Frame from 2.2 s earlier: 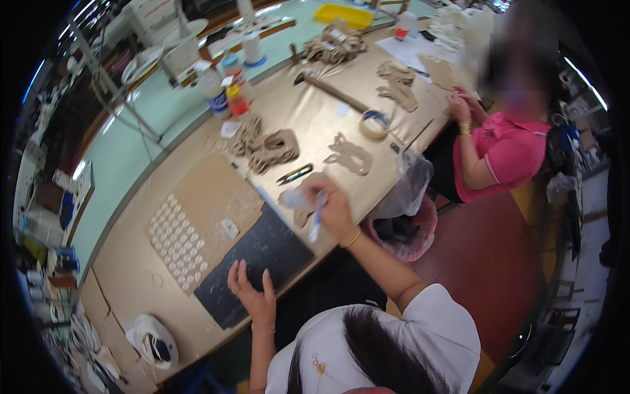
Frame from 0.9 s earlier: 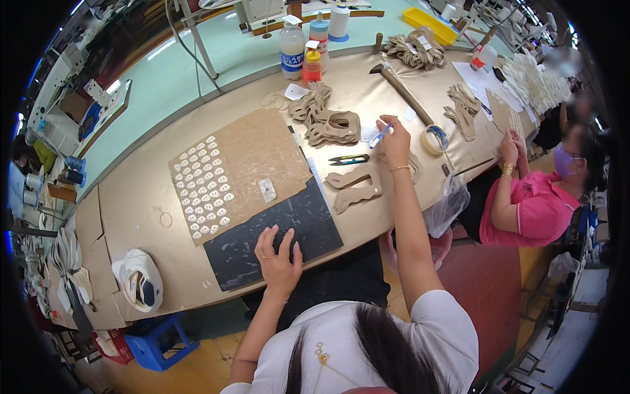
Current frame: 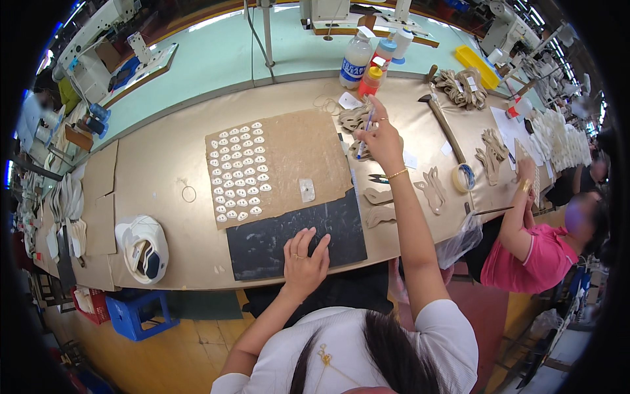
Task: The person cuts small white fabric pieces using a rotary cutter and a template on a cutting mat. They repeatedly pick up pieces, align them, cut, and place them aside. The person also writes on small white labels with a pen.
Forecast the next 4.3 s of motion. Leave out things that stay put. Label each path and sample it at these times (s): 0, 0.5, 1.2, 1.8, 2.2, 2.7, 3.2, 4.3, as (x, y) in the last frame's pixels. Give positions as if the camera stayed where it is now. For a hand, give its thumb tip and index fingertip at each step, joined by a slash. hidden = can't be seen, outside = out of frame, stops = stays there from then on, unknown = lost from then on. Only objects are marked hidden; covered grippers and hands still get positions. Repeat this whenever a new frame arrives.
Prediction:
blue and white pen: (365, 133) (342, 134) stops
thread snips: (380, 178) (380, 178) (379, 178) (305, 173) (271, 175) (273, 177) (287, 183) (286, 185)
small white fabric piece: (265, 187) (265, 187) (265, 187) (265, 187) (265, 187) (265, 187) (281, 196) (283, 194)
left hand: (324, 251)/(327, 235) (323, 251)/(325, 236) (298, 246)/(291, 228) (313, 238)/(295, 214) (317, 234)/(294, 211) (318, 231)/(299, 209) stops
right hand: (356, 133)/(370, 99) (390, 172)/(391, 168) (378, 186)/(380, 179) (305, 178)/(305, 167) (275, 175)/(275, 176) (279, 177)/(277, 173) (290, 186)/(286, 181) (289, 179)/(292, 180)

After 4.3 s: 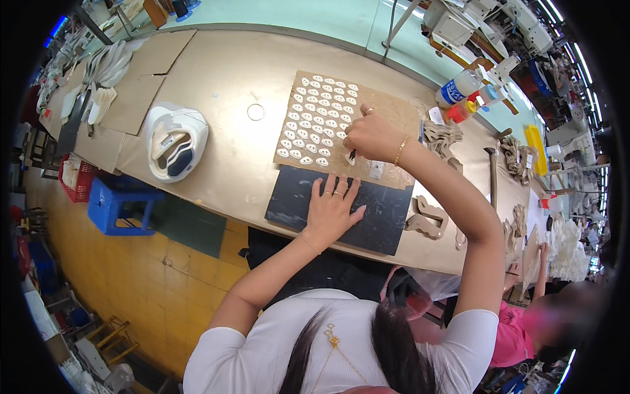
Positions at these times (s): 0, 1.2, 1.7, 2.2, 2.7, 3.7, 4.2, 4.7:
thread snips: (353, 154) (438, 200) (421, 235) (395, 223) (377, 218) (376, 219) (378, 219) (382, 215)
small white fabric piece: (350, 161) (365, 213) stops
wavy beige fabric piece: (423, 226) (423, 226) (417, 223) (382, 221) (370, 219) stops
left hand: (361, 207)/(355, 179) (354, 229)/(360, 216) (347, 225)/(356, 216) (345, 227)/(354, 221) (342, 237)/(353, 230) (347, 235)/(364, 219) stops
right hand: (358, 150)/(361, 153) (424, 196)/(427, 192) (420, 236)/(421, 224) (380, 219)/(381, 219) (367, 216)/(373, 220) (368, 218)/(375, 219) (369, 217)/(376, 219) (368, 214)/(378, 215)

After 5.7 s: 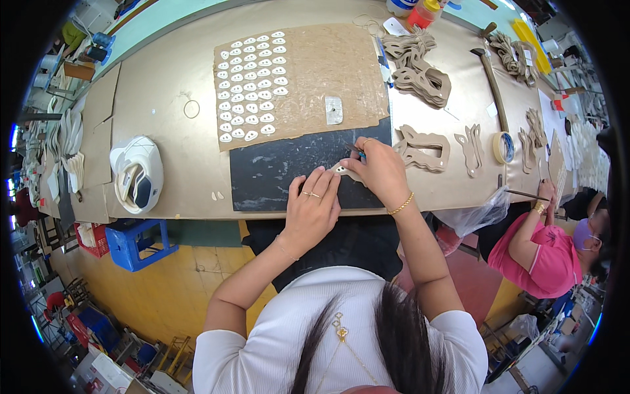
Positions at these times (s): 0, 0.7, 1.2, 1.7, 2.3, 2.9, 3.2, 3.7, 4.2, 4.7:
thread snips: (359, 154) (363, 153) (422, 175) (412, 184) (378, 163) (429, 186) (486, 153) (495, 183) (307, 109) (271, 122)
wavy beige fabric piece: (353, 175) (357, 176) (376, 176) (373, 175) (362, 169) (399, 194) (462, 164) (462, 143) stops
left hand: (332, 198)/(337, 175) (333, 199)/(340, 175) (340, 196)/(346, 171) (342, 197)/(346, 173) (339, 195)/(347, 174) (340, 214)/(352, 195) (339, 208)/(350, 190) (337, 204)/(348, 185) (316, 173)/(297, 145) (323, 171)/(295, 140)
right hand: (343, 163)/(359, 157) (347, 163)/(361, 156) (409, 165)/(414, 173) (390, 184)/(397, 175) (366, 175)/(373, 158) (411, 193)/(419, 179) (471, 150)/(474, 152) (490, 169)/(492, 171) (318, 115)/(308, 104) (278, 126)/(279, 124)

